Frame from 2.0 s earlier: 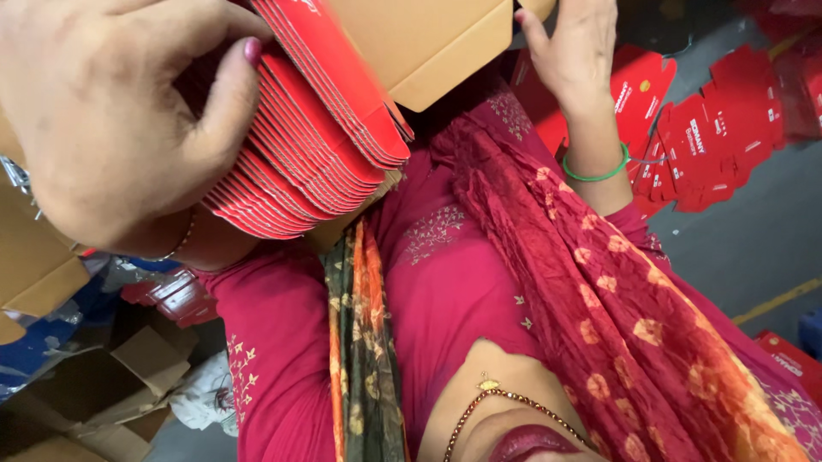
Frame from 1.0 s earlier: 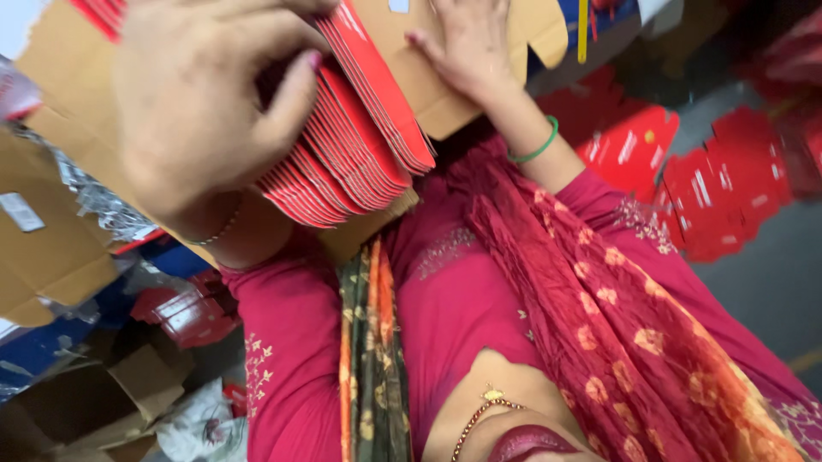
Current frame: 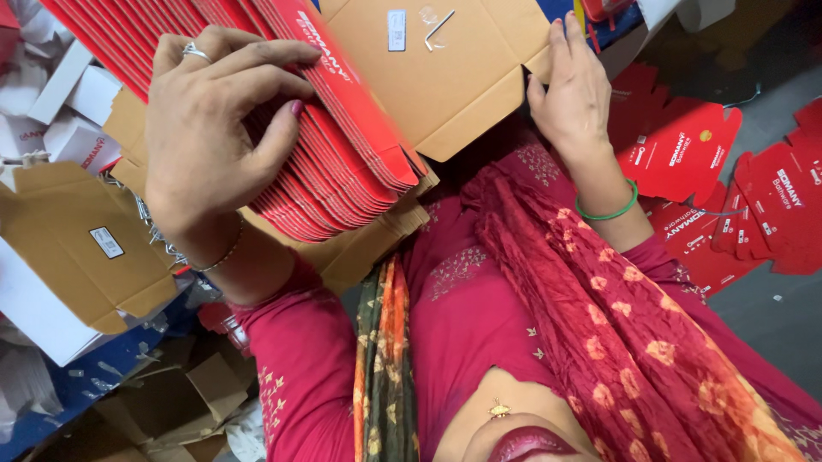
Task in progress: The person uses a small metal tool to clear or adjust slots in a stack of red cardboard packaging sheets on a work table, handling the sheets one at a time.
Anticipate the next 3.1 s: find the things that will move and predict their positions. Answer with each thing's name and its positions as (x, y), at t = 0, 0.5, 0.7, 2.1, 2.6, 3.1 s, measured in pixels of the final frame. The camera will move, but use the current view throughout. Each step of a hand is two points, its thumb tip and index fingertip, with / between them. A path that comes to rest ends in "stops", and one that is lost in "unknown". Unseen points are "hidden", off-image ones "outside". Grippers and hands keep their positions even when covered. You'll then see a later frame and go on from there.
stack of red cardboard sheets: (250, 77) (254, 67) (249, 62) (231, 44) (236, 46) (228, 48)
brown and red cardboard sheet: (437, 58) (367, 64) (342, 57) hidden hidden hidden
left hand: (286, 115)/(296, 108) (292, 113)/(297, 97) (304, 118)/(301, 77) (346, 135)/(334, 81) (338, 131)/(332, 84) (333, 131)/(329, 88)
right hand: (534, 75)/(563, 22) (418, 171)/(424, 87) (371, 224)/(375, 128) outside/(529, 14) unknown

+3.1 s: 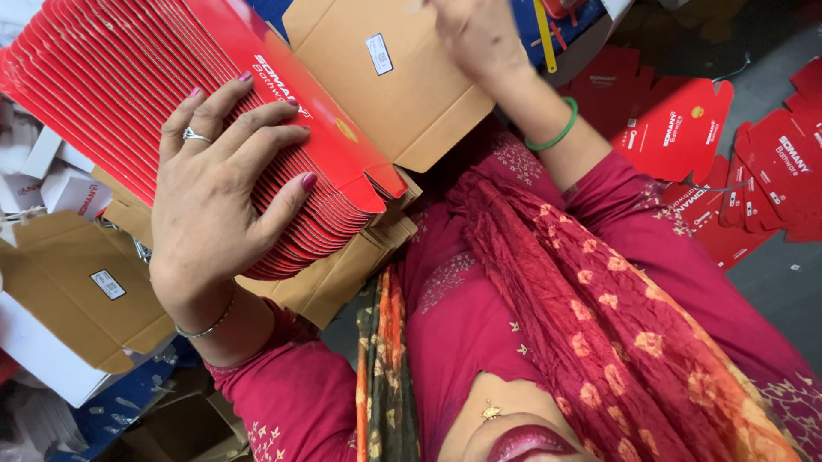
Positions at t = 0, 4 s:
stack of red cardboard sheets: (195, 113) (212, 126)
right hand: (443, 24)/(435, 26) (433, 66)/(425, 42)

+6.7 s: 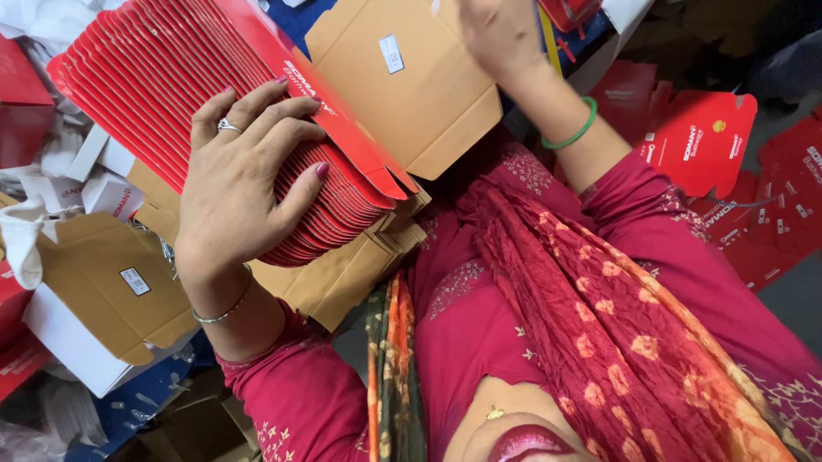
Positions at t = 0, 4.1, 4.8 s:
stack of red cardboard sheets: (225, 109) (255, 136) (226, 145)
left hand: (318, 169)/(315, 135) (300, 163)/(297, 140) (302, 169)/(299, 145)

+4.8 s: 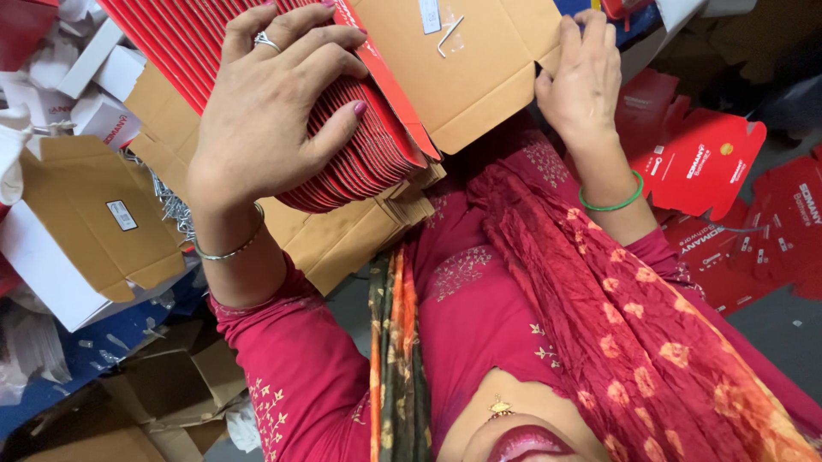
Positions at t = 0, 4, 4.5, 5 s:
stack of red cardboard sheets: (270, 64) (296, 21) (301, 21) (320, 39)
small metal hex key: hidden (481, 9) (502, 6) (524, 4)
left hand: (347, 106)/(348, 79) (380, 93)/(372, 68) (379, 95)/(378, 64) (387, 100)/(385, 69)
right hand: (550, 79)/(566, 27) (466, 5)/(490, 7) (489, 36)/outside (568, 46)/outside

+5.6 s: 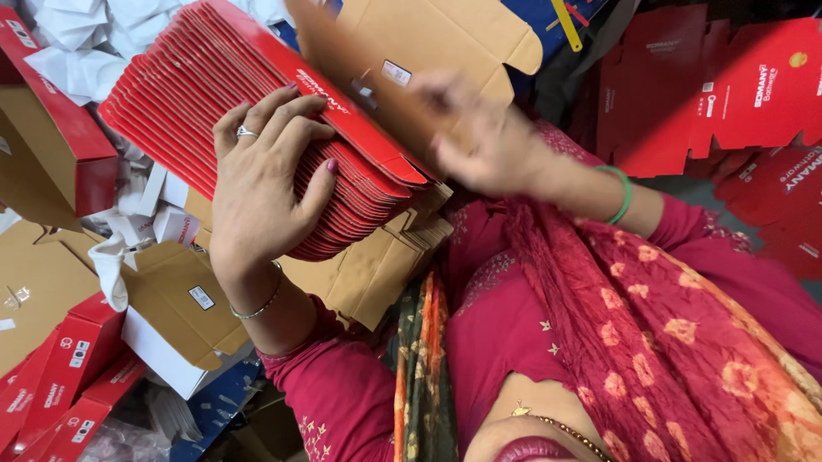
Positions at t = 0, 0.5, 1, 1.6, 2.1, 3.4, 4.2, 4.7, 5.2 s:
stack of red cardboard sheets: (257, 128) (249, 126) (346, 124) (289, 93) (276, 101) (274, 96) (297, 78) (349, 73) (350, 70)
left hand: (330, 163)/(327, 137) (328, 162)/(324, 134) (415, 191)/(416, 173) (387, 154)/(382, 140) (384, 138)/(377, 116) (381, 131)/(370, 104) (390, 121)/(381, 128) unknown
right hand: (439, 143)/(415, 85) (404, 51)/(412, 22) (378, 92)/outside (276, 105)/outside (266, 48)/outside (309, 39)/outside (478, 171)/(452, 56) (428, 179)/(411, 113) (420, 160)/(402, 91)

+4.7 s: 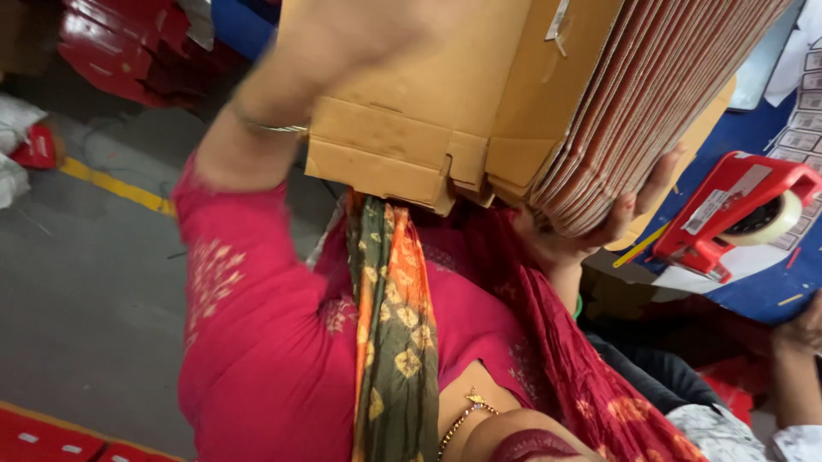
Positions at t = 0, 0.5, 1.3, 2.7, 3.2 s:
stack of red cardboard sheets: (636, 96) (626, 86) (587, 57) outside (631, 37)
right hand: (515, 197)/(632, 196) (526, 177)/(634, 167) (504, 154)/(608, 145) (497, 161)/(572, 133) (502, 163)/(601, 133)

